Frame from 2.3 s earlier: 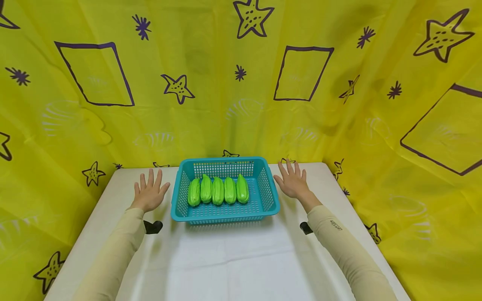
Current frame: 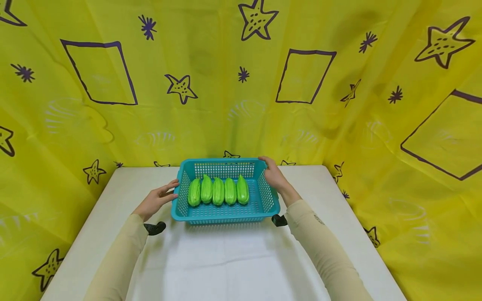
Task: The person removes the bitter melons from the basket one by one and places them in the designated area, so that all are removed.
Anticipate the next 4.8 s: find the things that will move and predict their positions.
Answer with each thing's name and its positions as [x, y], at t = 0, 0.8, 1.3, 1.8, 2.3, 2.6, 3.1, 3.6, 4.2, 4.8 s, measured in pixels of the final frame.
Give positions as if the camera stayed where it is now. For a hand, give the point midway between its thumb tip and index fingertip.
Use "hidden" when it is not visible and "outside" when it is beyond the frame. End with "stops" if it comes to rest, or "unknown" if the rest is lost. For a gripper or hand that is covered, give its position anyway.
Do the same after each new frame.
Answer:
green bitter melon: [242, 191] [242, 191] [242, 191] [242, 191] [242, 191] [243, 191] [243, 191] [244, 191] [246, 185] [248, 174]
right hand: [265, 164] [258, 168] [254, 172] [251, 178] [247, 183] [244, 184] [244, 187] [243, 188] [244, 180] [248, 168]

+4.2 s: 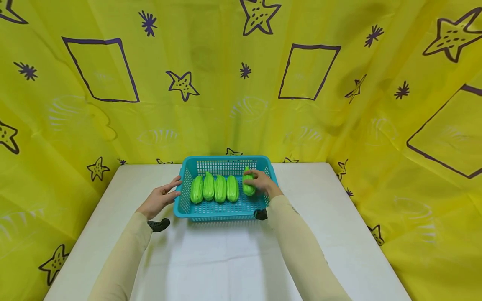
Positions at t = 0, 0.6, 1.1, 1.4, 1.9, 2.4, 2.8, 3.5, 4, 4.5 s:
green bitter melon: [249, 182] [250, 172] [263, 163] [272, 160] [282, 165] [286, 175] [286, 182] stops
right hand: [247, 178] [250, 166] [263, 155] [274, 153] [284, 158] [288, 170] [289, 177] stops

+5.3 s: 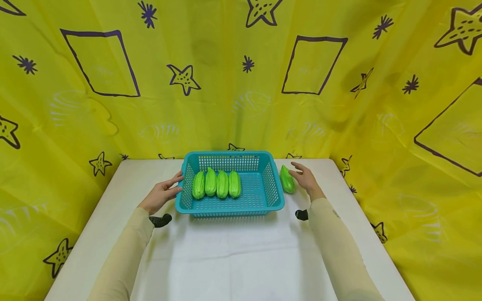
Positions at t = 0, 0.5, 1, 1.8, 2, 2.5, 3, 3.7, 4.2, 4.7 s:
right hand: [294, 167] [293, 150] [281, 146] [261, 149] [256, 151] [247, 162] [243, 166] [235, 176] [235, 179] [238, 178]

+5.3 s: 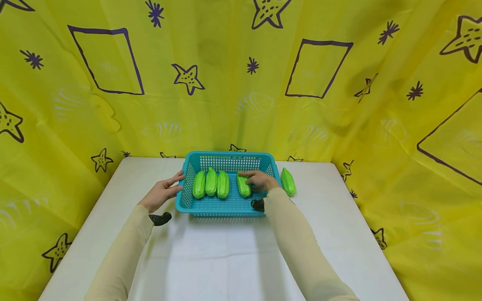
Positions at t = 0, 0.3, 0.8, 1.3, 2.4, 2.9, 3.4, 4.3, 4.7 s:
green bitter melon: [244, 185] [244, 185] [245, 185] [248, 183] [256, 164] [267, 160] [278, 161] [299, 170] [302, 178]
right hand: [245, 179] [243, 181] [242, 183] [246, 178] [254, 158] [267, 151] [279, 153] [301, 164] [304, 172]

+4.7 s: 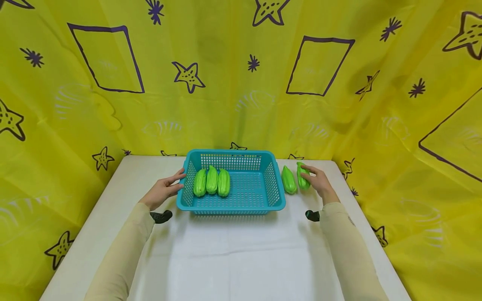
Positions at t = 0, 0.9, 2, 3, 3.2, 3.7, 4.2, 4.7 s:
right hand: [305, 170] [304, 176] [306, 171] [289, 138] [276, 137] [248, 148] [235, 157] [232, 161]

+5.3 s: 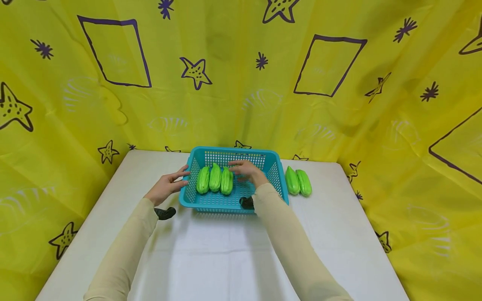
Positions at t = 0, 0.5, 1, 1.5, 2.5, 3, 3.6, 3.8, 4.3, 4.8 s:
green bitter melon: [227, 181] [226, 182] [229, 182] [232, 182] [240, 171] [242, 164] [251, 158] [255, 159] [274, 159] [296, 161]
right hand: [231, 167] [228, 172] [227, 176] [231, 176] [238, 164] [241, 156] [254, 149] [258, 150] [276, 151] [302, 151]

